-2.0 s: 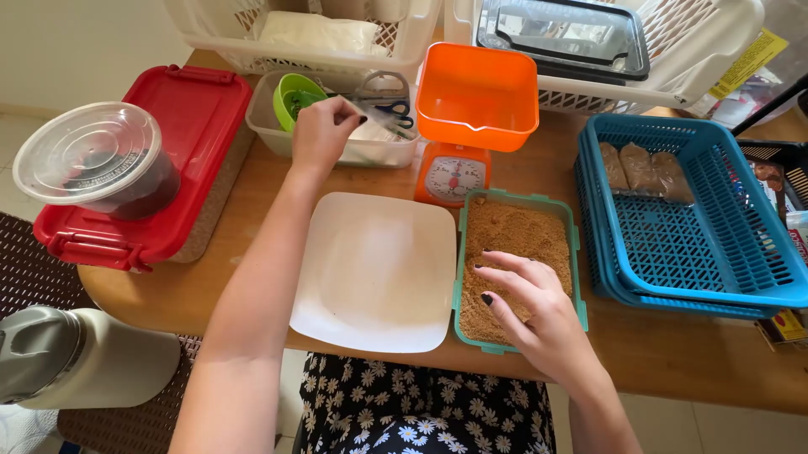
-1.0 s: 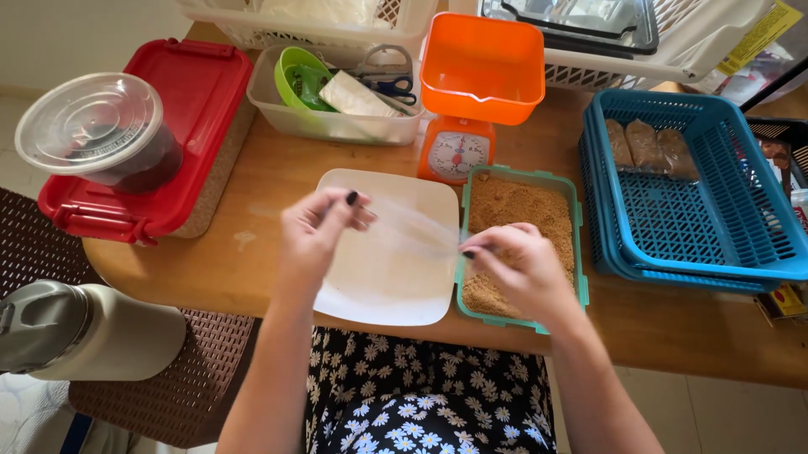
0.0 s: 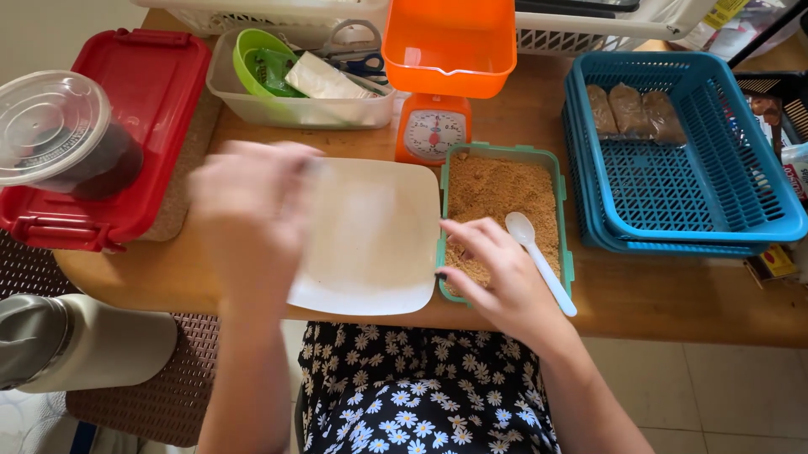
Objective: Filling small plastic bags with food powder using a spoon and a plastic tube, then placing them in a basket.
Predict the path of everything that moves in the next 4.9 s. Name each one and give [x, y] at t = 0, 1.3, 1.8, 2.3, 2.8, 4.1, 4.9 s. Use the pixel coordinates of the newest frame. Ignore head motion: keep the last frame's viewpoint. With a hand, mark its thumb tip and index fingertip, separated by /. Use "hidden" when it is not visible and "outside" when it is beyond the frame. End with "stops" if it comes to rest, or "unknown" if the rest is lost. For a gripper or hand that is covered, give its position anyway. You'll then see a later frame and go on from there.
small clear plastic bag: [360, 208] [466, 253] [463, 254] [455, 230] [458, 228] [443, 216] [447, 224]
left hand: [312, 162]/[314, 157] [453, 234]/[447, 256] [451, 235]/[450, 252] [430, 208]/[432, 189] [469, 252]/[455, 224] [444, 230]/[447, 223] [448, 237]/[452, 222]
right hand: [442, 271]/[439, 225] [477, 252]/[468, 257] [478, 246]/[470, 261] [487, 240]/[488, 247] [469, 231]/[458, 236] [468, 231]/[465, 237] [470, 227]/[469, 228]

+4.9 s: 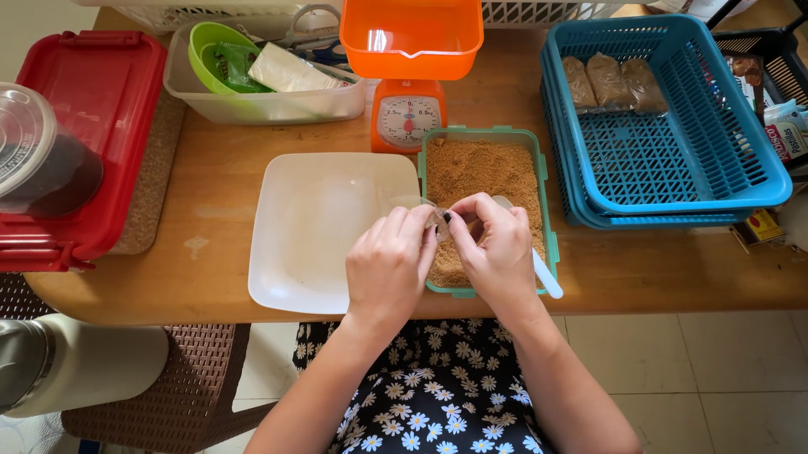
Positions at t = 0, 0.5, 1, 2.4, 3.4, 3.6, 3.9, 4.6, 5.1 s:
small clear plastic bag: [425, 216] [442, 216] [431, 210] [436, 218] [443, 220] [446, 220] [447, 217] [437, 208] [438, 209]
white plastic spoon: [534, 256] [519, 234] [541, 238] [525, 233] [530, 235] [513, 232] [486, 225] [534, 201] [548, 227]
left hand: [427, 228]/[430, 213] [434, 210]/[436, 205] [423, 202]/[426, 191] [428, 210]/[429, 208] [440, 210]/[441, 206] [445, 212]/[445, 209] [445, 209]/[445, 207] [430, 201]/[430, 197] [430, 203]/[432, 200]
right hand: [449, 217]/[448, 218] [500, 235]/[503, 221] [566, 270]/[558, 250] [550, 245]/[533, 235] [573, 246]/[552, 233] [547, 242]/[526, 231] [509, 234]/[494, 220] [556, 230]/[538, 209] [573, 251]/[553, 238]

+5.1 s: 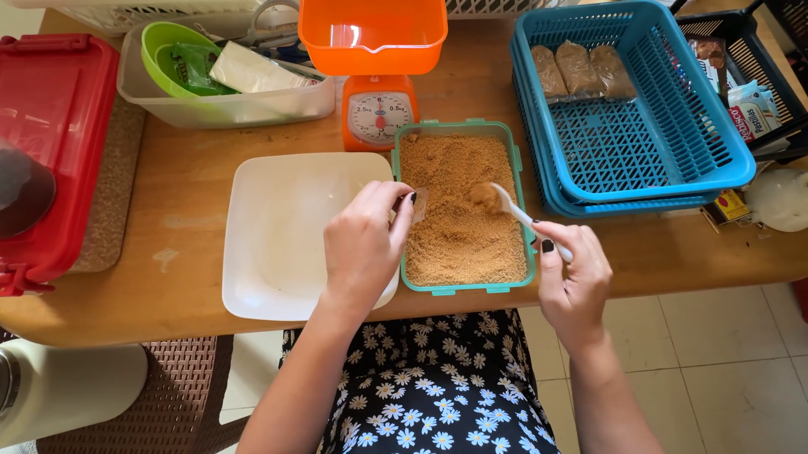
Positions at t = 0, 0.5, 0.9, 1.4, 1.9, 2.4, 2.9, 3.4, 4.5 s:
white plastic spoon: [525, 218] [503, 224] [519, 223] [507, 217] [448, 214] [512, 220] [529, 231] [533, 259] [510, 220]
right hand: [552, 241]/[533, 228] [533, 237]/[516, 219] [565, 229]/[546, 214] [555, 221]/[532, 209] [468, 221]/[447, 203] [553, 240]/[526, 222] [559, 262]/[539, 250] [567, 276]/[544, 263] [558, 223]/[537, 211]

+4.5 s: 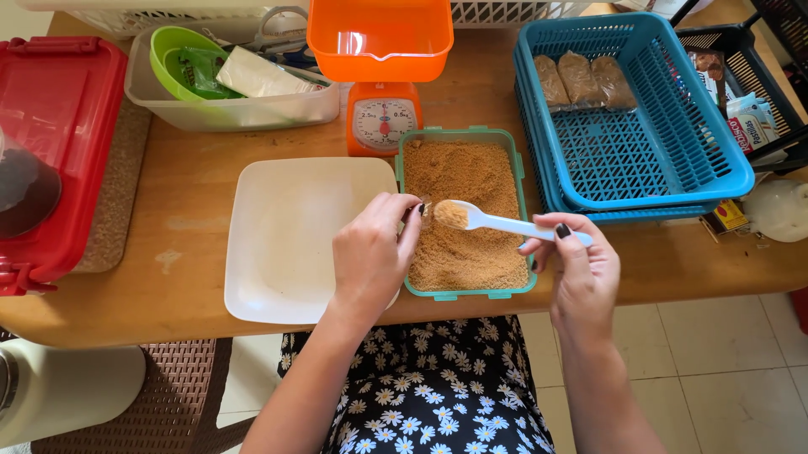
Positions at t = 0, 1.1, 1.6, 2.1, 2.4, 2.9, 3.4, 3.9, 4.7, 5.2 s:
small clear plastic bag: [423, 214] [413, 210] [417, 213] [419, 213] [420, 215] [421, 217] [404, 207] [407, 209] [415, 220] [419, 221]
white plastic spoon: [513, 226] [518, 210] [495, 235] [507, 231] [516, 227] [482, 224] [432, 220] [497, 214] [489, 247] [509, 243]
left hand: [417, 212]/[420, 208] [401, 200]/[405, 198] [406, 204]/[409, 199] [409, 205]/[410, 199] [411, 206]/[412, 202] [418, 210]/[421, 205] [396, 200]/[399, 191] [393, 202]/[393, 201] [406, 208]/[404, 210] [411, 211]/[408, 212]
right hand: [561, 229]/[539, 217] [560, 226]/[534, 210] [526, 246]/[505, 234] [550, 232]/[528, 224] [565, 230]/[544, 219] [515, 224]/[493, 215] [455, 238]/[434, 224] [532, 234]/[515, 215] [517, 251]/[497, 245] [555, 242]/[530, 238]

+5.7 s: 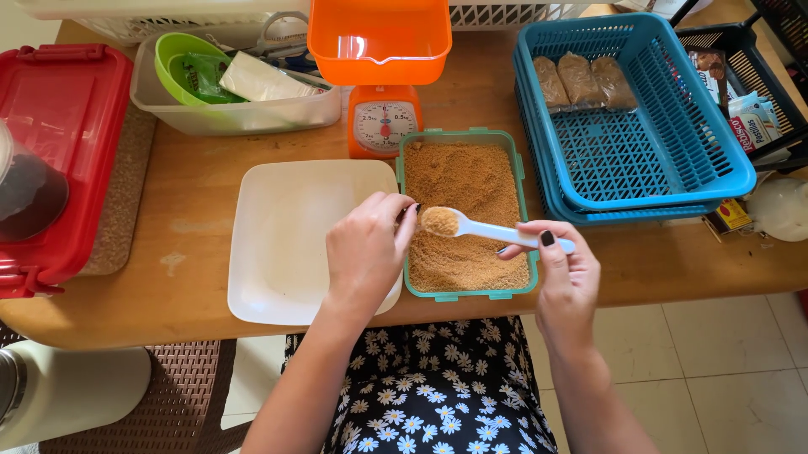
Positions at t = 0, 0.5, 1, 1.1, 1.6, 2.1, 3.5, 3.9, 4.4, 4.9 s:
small clear plastic bag: [417, 219] [418, 219] [421, 222] [420, 222] [417, 220] [397, 198] [415, 215] stops
white plastic spoon: [497, 232] [492, 233] [487, 237] [486, 235] [453, 230] [417, 214] [503, 237] [507, 230] [490, 230] [484, 229]
left hand: [412, 210]/[411, 211] [415, 210]/[412, 213] [417, 211]/[416, 212] [416, 213]/[416, 213] [413, 209]/[414, 211] [383, 188]/[383, 191] [404, 201]/[406, 200] [406, 202]/[408, 201] [409, 201]/[410, 202] [407, 206]/[404, 210]
right hand: [548, 234]/[522, 229] [539, 235]/[514, 228] [532, 241]/[507, 233] [532, 240]/[506, 231] [477, 236]/[458, 222] [420, 218]/[401, 204] [541, 245]/[520, 231] [561, 234]/[537, 220] [536, 234]/[515, 221] [528, 232]/[508, 220]

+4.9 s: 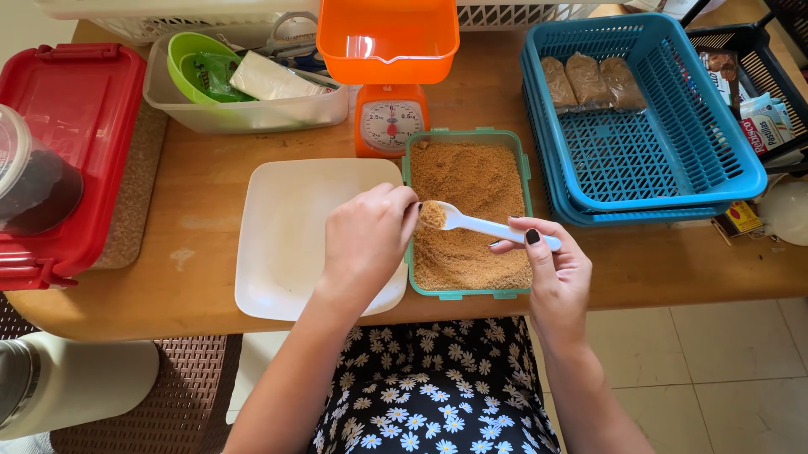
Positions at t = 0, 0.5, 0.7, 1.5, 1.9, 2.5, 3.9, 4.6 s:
white plastic spoon: [489, 228] [459, 223] [437, 226] [501, 250] [512, 239] [492, 219] [488, 234] [513, 226]
left hand: [412, 205]/[409, 208] [418, 199]/[415, 205] [408, 194]/[406, 198] [408, 197]/[408, 198] [408, 198]/[408, 199] [413, 199]/[412, 203] [400, 193]/[401, 194] [409, 199]/[410, 200]
right hand: [533, 232]/[513, 219] [479, 231]/[463, 217] [461, 246]/[441, 234] [536, 244]/[509, 242] [563, 230]/[539, 226] [539, 217]/[514, 208] [525, 237]/[500, 229] [567, 229]/[543, 219]

